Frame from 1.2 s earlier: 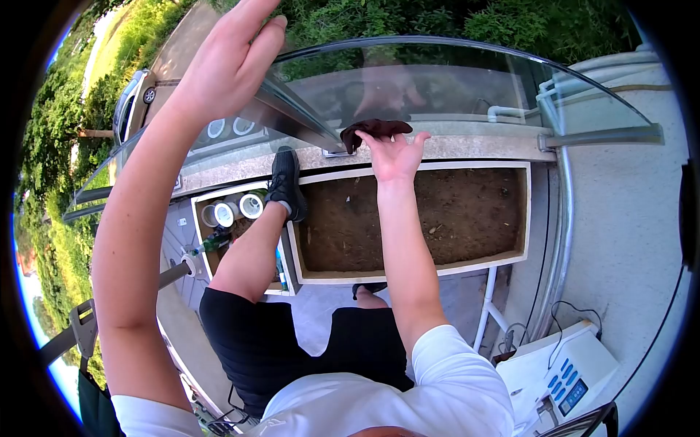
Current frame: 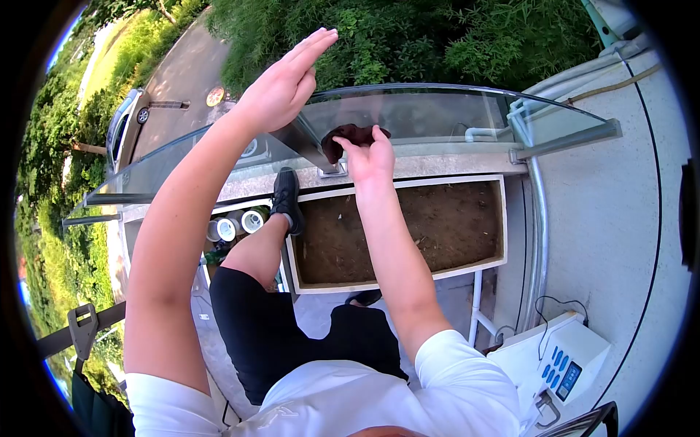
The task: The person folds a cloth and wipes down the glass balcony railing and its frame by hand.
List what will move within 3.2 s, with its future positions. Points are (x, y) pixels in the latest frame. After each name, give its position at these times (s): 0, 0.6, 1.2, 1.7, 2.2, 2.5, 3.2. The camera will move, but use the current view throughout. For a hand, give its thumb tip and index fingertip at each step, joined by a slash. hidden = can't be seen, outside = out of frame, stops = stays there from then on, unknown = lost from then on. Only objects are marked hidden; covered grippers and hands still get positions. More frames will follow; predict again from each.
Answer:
dark maroon cloth: (351, 135) (352, 109) (442, 295) (419, 341) (409, 344) (406, 327) (427, 332)
left hand: (306, 71)/(334, 35) (309, 98)/(345, 60) (385, 279)/(414, 245) (376, 331)/(390, 304) (364, 327)/(380, 311) (354, 321)/(366, 291) (395, 337)/(401, 290)
right hand: (376, 127)/(363, 124) (389, 101)/(374, 91) (501, 305)/(465, 266) (475, 346)/(467, 321) (443, 348)/(449, 328) (443, 337)/(452, 306) (465, 331)/(483, 295)

